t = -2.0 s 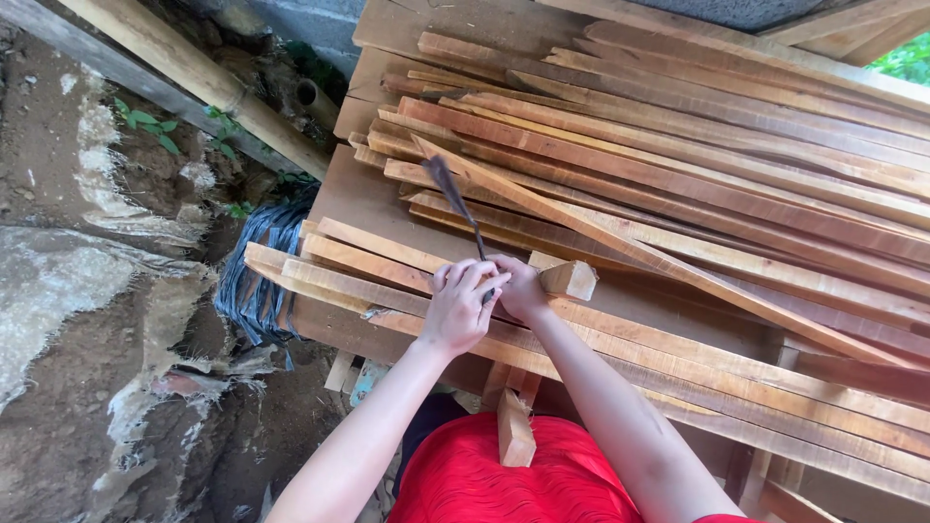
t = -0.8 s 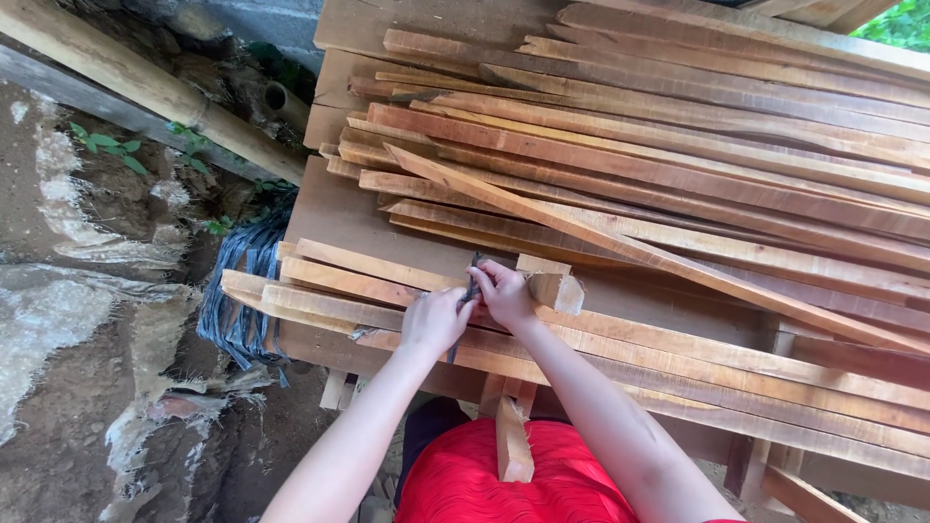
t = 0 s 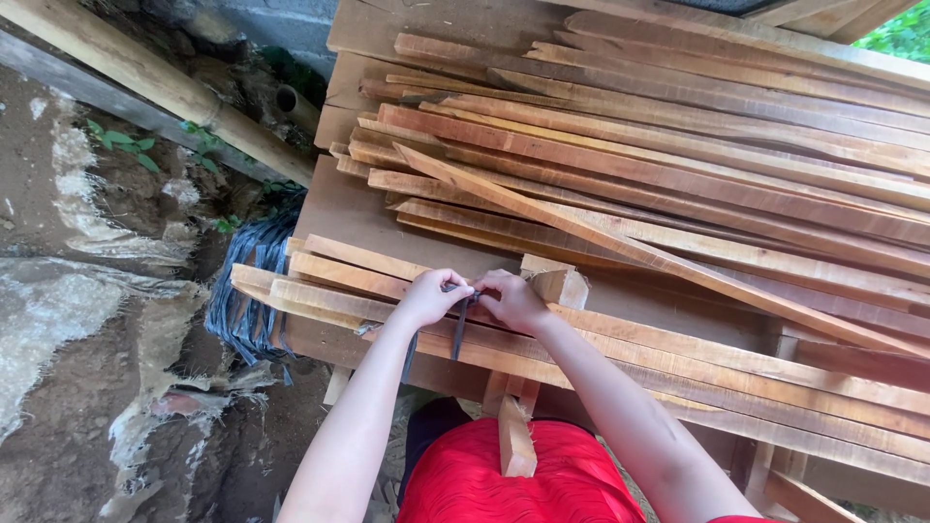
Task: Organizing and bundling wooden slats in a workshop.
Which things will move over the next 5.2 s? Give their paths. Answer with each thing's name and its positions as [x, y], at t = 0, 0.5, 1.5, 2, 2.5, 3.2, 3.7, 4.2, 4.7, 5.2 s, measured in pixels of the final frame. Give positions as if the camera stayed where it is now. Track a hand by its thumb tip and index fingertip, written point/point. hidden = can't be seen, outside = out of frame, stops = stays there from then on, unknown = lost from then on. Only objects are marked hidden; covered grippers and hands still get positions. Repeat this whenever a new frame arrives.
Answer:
dark blue plastic tying strip: [469, 298] [470, 287] [477, 288] [475, 291] [481, 298] [475, 284] [471, 275] [469, 287] [468, 292] [461, 291]
left hand: [471, 291]/[465, 290] [470, 283]/[472, 283] [471, 305]/[468, 320] [459, 293]/[465, 306] [471, 308]/[466, 324] [455, 281]/[455, 284] [457, 280]/[456, 283] [455, 301]/[451, 322] [464, 305]/[459, 319] [440, 278]/[437, 266]
right hand: [479, 300]/[474, 290] [479, 282]/[475, 272] [483, 254]/[482, 260] [480, 257]/[477, 263] [475, 267]/[471, 266] [475, 265]/[481, 273] [479, 253]/[473, 264] [475, 247]/[471, 262] stops

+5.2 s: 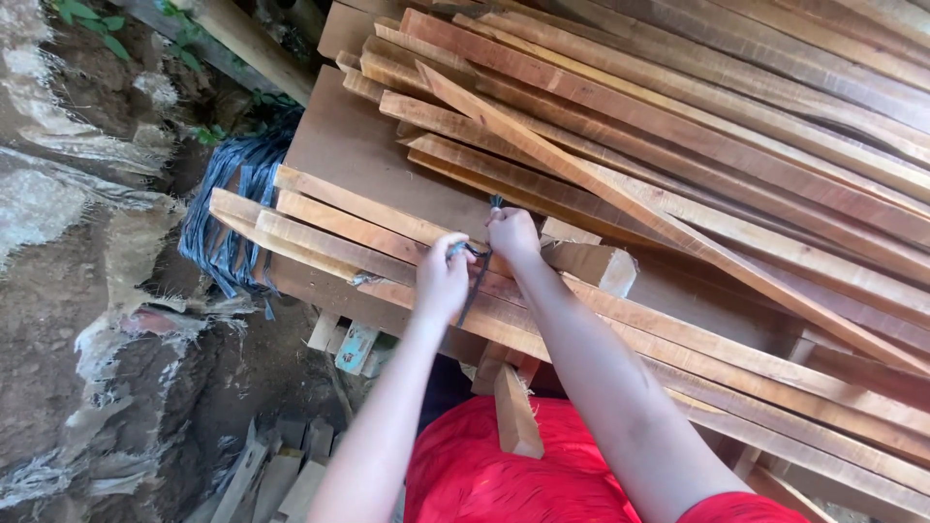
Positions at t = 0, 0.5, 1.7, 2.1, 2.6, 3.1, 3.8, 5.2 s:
left hand: [462, 244]/[459, 229] [493, 237]/[486, 256] [479, 246]/[473, 249] [482, 271]/[475, 275] [477, 273]/[470, 278] [478, 270]/[471, 283] [479, 270]/[473, 283] [462, 331]/[465, 353]

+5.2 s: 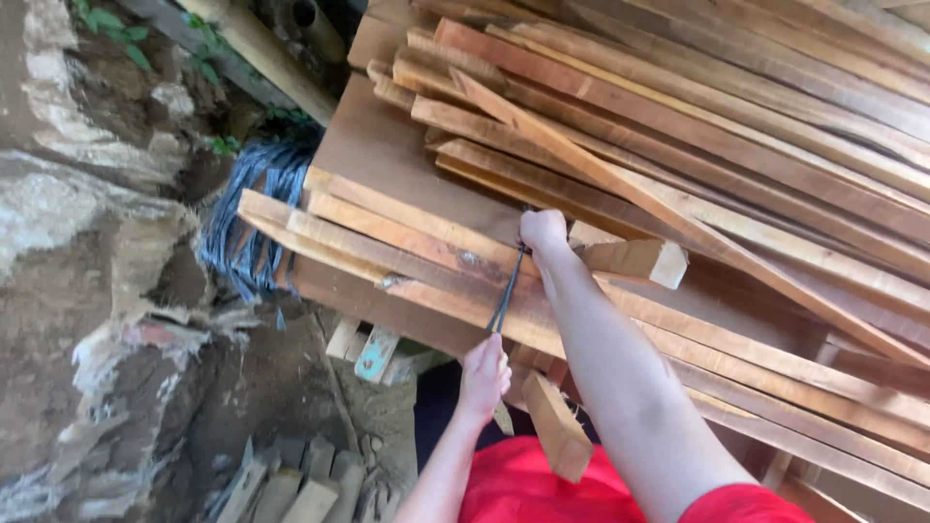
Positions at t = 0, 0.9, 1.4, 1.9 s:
dark blue plastic tying strip: [516, 269] [520, 237] [523, 237] [519, 256]
left hand: [495, 334]/[497, 357] [505, 145]/[502, 162] [507, 159]/[515, 178] [502, 259]/[496, 269]

